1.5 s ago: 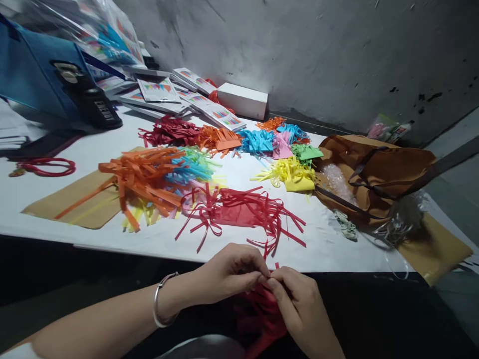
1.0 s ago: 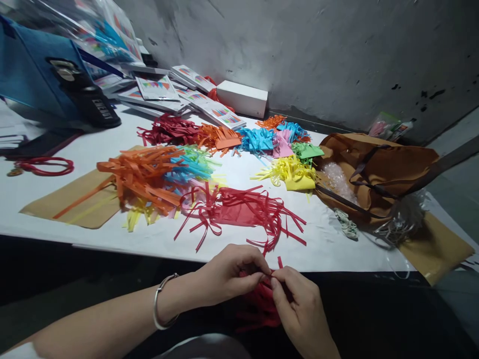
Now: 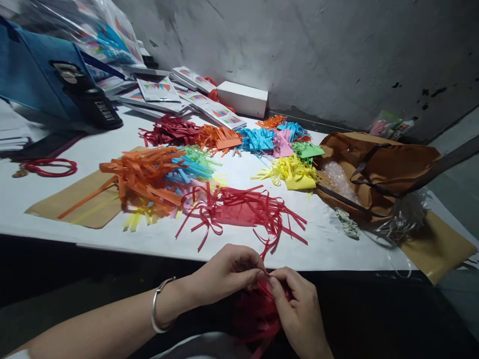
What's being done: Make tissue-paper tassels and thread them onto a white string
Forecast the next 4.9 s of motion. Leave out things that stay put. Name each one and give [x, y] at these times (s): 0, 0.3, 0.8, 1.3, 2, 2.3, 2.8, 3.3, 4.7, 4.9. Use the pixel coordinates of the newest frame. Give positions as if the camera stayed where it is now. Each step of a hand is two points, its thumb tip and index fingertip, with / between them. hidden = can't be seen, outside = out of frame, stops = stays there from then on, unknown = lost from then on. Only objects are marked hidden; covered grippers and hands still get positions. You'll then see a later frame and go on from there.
red tissue-paper tassel: [258, 313] [252, 311] [240, 299] [208, 251] [166, 187] stops
red tissue-paper tassel: [242, 211] [242, 211] [242, 211] [242, 211] [255, 217] [243, 222] [244, 224] [246, 228] [253, 226] [253, 225]
left hand: [267, 276]/[263, 280] [258, 280]/[260, 281] [238, 283]/[245, 283] [173, 226]/[176, 235] [244, 210]/[246, 204] [219, 203]/[225, 197] [220, 190]/[226, 184] [230, 245]/[239, 248] [246, 219]/[245, 209] [241, 228]/[242, 232]

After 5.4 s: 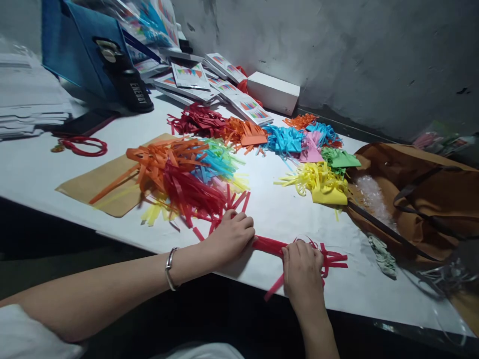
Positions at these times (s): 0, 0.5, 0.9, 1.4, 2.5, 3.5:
red tissue-paper tassel: [269, 246] [263, 242] [262, 248] [268, 252] [268, 255] [273, 269]
left hand: [254, 235]/[248, 241] [255, 236]/[248, 236] [256, 242]/[254, 248] [254, 238]/[249, 242] [257, 243]/[256, 247] [270, 266]/[270, 271]
right hand: [287, 248]/[285, 256] [271, 253]/[263, 249] [267, 252]/[260, 253] [287, 255]/[284, 259] [281, 263]/[274, 264] [281, 274]/[271, 270]

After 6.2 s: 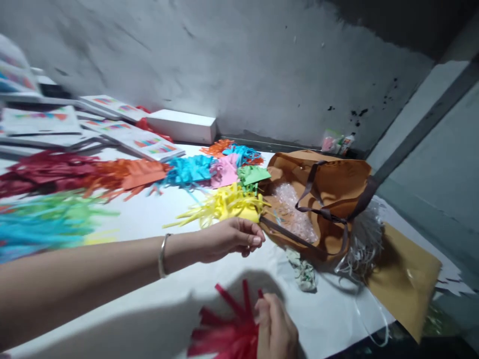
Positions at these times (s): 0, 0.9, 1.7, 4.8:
red tissue-paper tassel: [231, 329] outside outside outside

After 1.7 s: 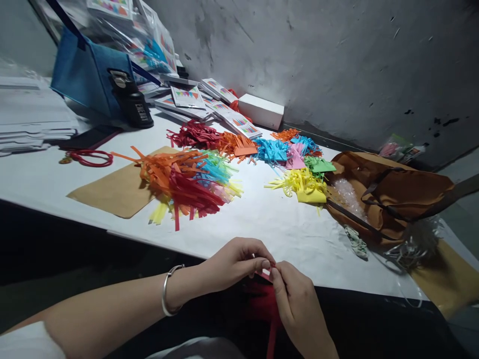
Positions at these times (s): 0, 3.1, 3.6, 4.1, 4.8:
red tissue-paper tassel: [262, 301] [188, 173] stops
white string: hidden [279, 232] [261, 256] [256, 234] [261, 219]
right hand: [277, 274]/[271, 291] [365, 284]/[348, 274] [293, 287]/[279, 285] [423, 295]/[403, 290] [315, 216]/[310, 213]

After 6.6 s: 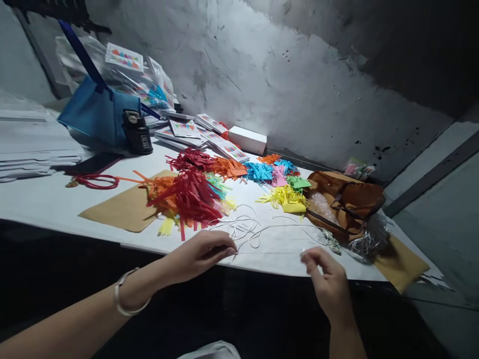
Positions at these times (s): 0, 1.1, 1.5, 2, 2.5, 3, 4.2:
white string: [254, 235] [286, 227] [303, 226] [303, 229] [307, 233] [314, 232] [307, 221]
stack of yellow fringed tissue paper: [289, 199] [289, 199] [289, 199] [281, 187] [279, 192] stops
left hand: [236, 252]/[235, 259] [276, 226]/[273, 238] [276, 201]/[273, 206] [283, 191]/[289, 191] [299, 209]/[298, 212] [292, 207]/[293, 208] [278, 217]/[270, 223]
right hand: [299, 260]/[295, 265] [283, 245]/[282, 220] [275, 225]/[272, 229] [268, 232]/[271, 232] [267, 235]/[271, 236] [274, 230]/[274, 233] [280, 224]/[277, 224]

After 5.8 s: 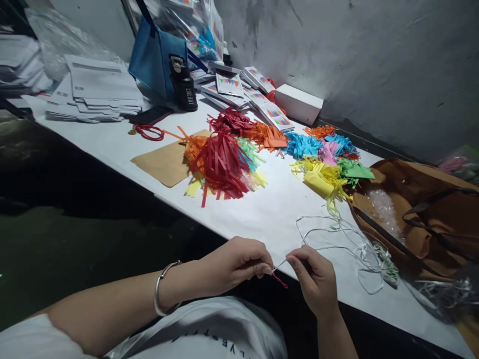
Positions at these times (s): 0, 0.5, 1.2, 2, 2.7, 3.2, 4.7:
thin red needle: [279, 280] [278, 285] [274, 275] [270, 254] [281, 266] [277, 254] [281, 271]
left hand: [275, 267]/[269, 279] [268, 270]/[266, 274] [263, 261]/[262, 265] [260, 240]/[260, 243] [278, 257]/[272, 257] [273, 242]/[266, 244] [284, 270]/[273, 272]
right hand: [291, 257]/[288, 265] [289, 259]/[287, 269] [294, 284]/[291, 291] [291, 290]/[290, 293] [250, 271]/[254, 273] [282, 280]/[278, 303] [287, 278]/[283, 276]

